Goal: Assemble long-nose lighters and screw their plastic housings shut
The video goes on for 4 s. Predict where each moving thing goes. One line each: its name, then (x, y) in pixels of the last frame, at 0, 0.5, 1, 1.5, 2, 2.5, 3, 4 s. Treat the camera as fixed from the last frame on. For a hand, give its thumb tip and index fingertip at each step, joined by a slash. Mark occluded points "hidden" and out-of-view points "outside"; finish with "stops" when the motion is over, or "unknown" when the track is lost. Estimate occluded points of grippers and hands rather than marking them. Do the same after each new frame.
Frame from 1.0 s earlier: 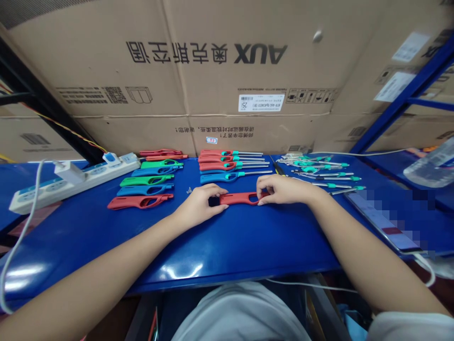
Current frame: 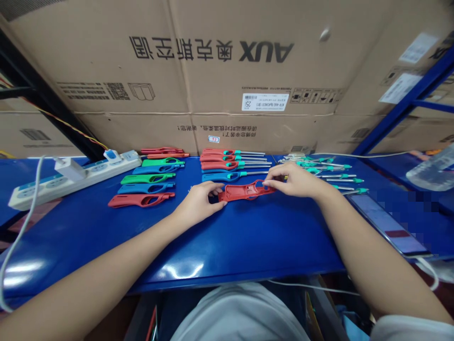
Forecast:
red lighter housing half: (245, 191) (245, 207) (243, 207) (242, 206) (238, 205) (236, 205) (235, 205) (225, 201)
red lighter housing half: (240, 197) (239, 194) (238, 193) (228, 191) stops
metal lighter nozzle with wires and teal tip: hidden hidden hidden hidden hidden hidden (334, 166) (255, 180)
left hand: (225, 201)/(227, 190) (223, 199)/(225, 186) (228, 199)/(232, 191) (233, 212)/(238, 203) (230, 211)/(234, 204) (228, 211)/(231, 205) (225, 211)/(229, 207) (229, 195)/(230, 183)
right hand: (264, 184)/(267, 190) (258, 202)/(274, 203) (256, 203)/(268, 205) (253, 200)/(264, 207) (323, 171)/(318, 172) (320, 169)/(322, 166) (328, 168)/(327, 165) (248, 181)/(246, 177)

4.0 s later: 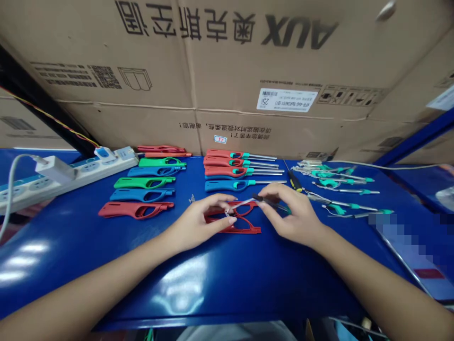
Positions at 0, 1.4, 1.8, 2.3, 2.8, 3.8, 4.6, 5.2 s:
metal lighter nozzle with wires and teal tip: (270, 202) (249, 217) (248, 222) (248, 226) (250, 230) (269, 218) (274, 213) (272, 216)
left hand: (237, 218)/(238, 200) (233, 222)/(239, 219) (234, 227)/(241, 222) (236, 232)/(241, 229) (239, 237)/(244, 234) (238, 227)/(240, 206) (228, 217)/(238, 212) (234, 228)/(247, 215)
right hand: (261, 203)/(259, 198) (252, 222)/(244, 218) (251, 224)/(242, 218) (247, 230)/(245, 225) (248, 234)/(249, 233) (259, 222)/(272, 228) (265, 217)/(275, 218) (258, 218)/(268, 225)

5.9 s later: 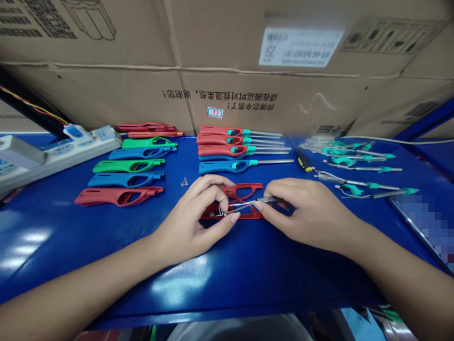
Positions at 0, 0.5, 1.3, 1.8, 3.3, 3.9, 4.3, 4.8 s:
metal lighter nozzle with wires and teal tip: (274, 200) (274, 201) (280, 197) (276, 205) (275, 205) (276, 205) (276, 207) (278, 210)
left hand: (232, 213)/(226, 215) (234, 219)/(232, 221) (228, 194)/(233, 194) (222, 203)/(233, 202) (206, 228)/(226, 211) (225, 217)/(231, 216) (224, 216)/(232, 213) (224, 218)/(234, 211)
right hand: (258, 204)/(271, 210) (259, 203)/(271, 209) (268, 204)/(280, 206) (266, 212)/(279, 215) (262, 215)/(273, 220) (263, 214)/(278, 218) (269, 210)/(271, 214) (272, 211)/(276, 217)

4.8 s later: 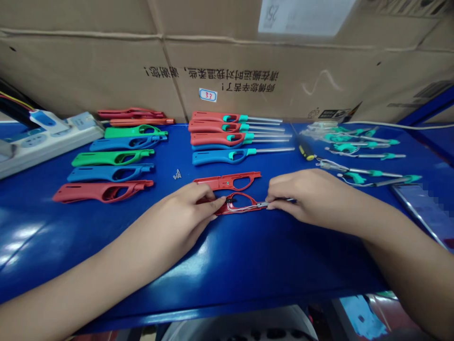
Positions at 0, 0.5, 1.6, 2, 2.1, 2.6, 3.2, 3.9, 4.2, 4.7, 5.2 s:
metal lighter nozzle with wires and teal tip: (278, 202) (278, 202) (280, 202) (280, 200) (281, 203) (282, 202) (279, 205) (280, 209) (281, 207) (292, 203) (292, 203)
left hand: (221, 213)/(232, 204) (224, 216)/(235, 208) (225, 218)/(238, 206) (230, 219)/(236, 211) (231, 220)/(235, 213) (224, 220)/(243, 208) (220, 220)/(246, 211) (218, 224)/(239, 211) (218, 225)/(237, 210) (214, 225)/(238, 210) (216, 225)/(243, 213)
right hand: (272, 203)/(276, 210) (263, 201)/(275, 206) (248, 203)/(250, 207) (248, 200)/(251, 206) (248, 206)/(251, 206) (257, 202)/(255, 207) (259, 206)/(254, 213) (262, 213)/(260, 216) (262, 220)/(263, 219) (284, 177)/(275, 172) (339, 147)/(347, 146)

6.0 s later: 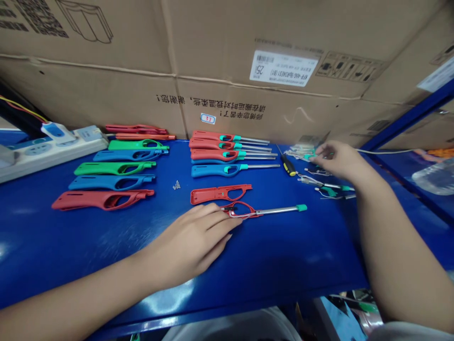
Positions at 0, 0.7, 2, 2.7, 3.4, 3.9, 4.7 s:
teal plastic trigger: (314, 157) (266, 191) (239, 207) (235, 210) stops
left hand: (227, 237)/(244, 224) (228, 223)/(242, 215) (227, 221)/(231, 220) (227, 221)/(231, 210) (228, 222)/(231, 209) (227, 225)/(238, 204) (224, 221)/(233, 210)
right hand: (311, 159)/(316, 156) (272, 198)/(270, 186) (251, 209)/(251, 214) (246, 211)/(247, 217) (246, 214)/(246, 219) (247, 208)/(242, 210) (242, 211)/(243, 214)

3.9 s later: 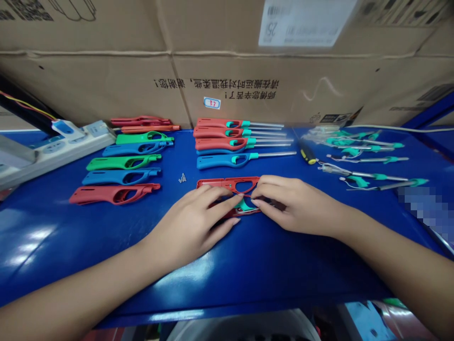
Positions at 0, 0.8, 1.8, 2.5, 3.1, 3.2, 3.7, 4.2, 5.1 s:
small clear gas tank: hidden hidden hidden hidden (326, 168) (328, 169) (329, 166) (317, 144) (236, 214)
left hand: (235, 222)/(247, 198) (232, 217)/(241, 204) (230, 217)/(236, 211) (229, 217)/(237, 210) (229, 217)/(238, 207) (229, 216)/(239, 207) (230, 219)/(240, 207) (232, 217)/(244, 208) (243, 224)/(252, 218)
right hand: (257, 203)/(252, 205) (252, 206)/(253, 209) (244, 209)/(254, 204) (301, 162)/(296, 157) (332, 174)/(332, 169) (333, 173)/(331, 166) (337, 166)/(327, 166) (312, 150)/(308, 145) (248, 212)/(242, 210)

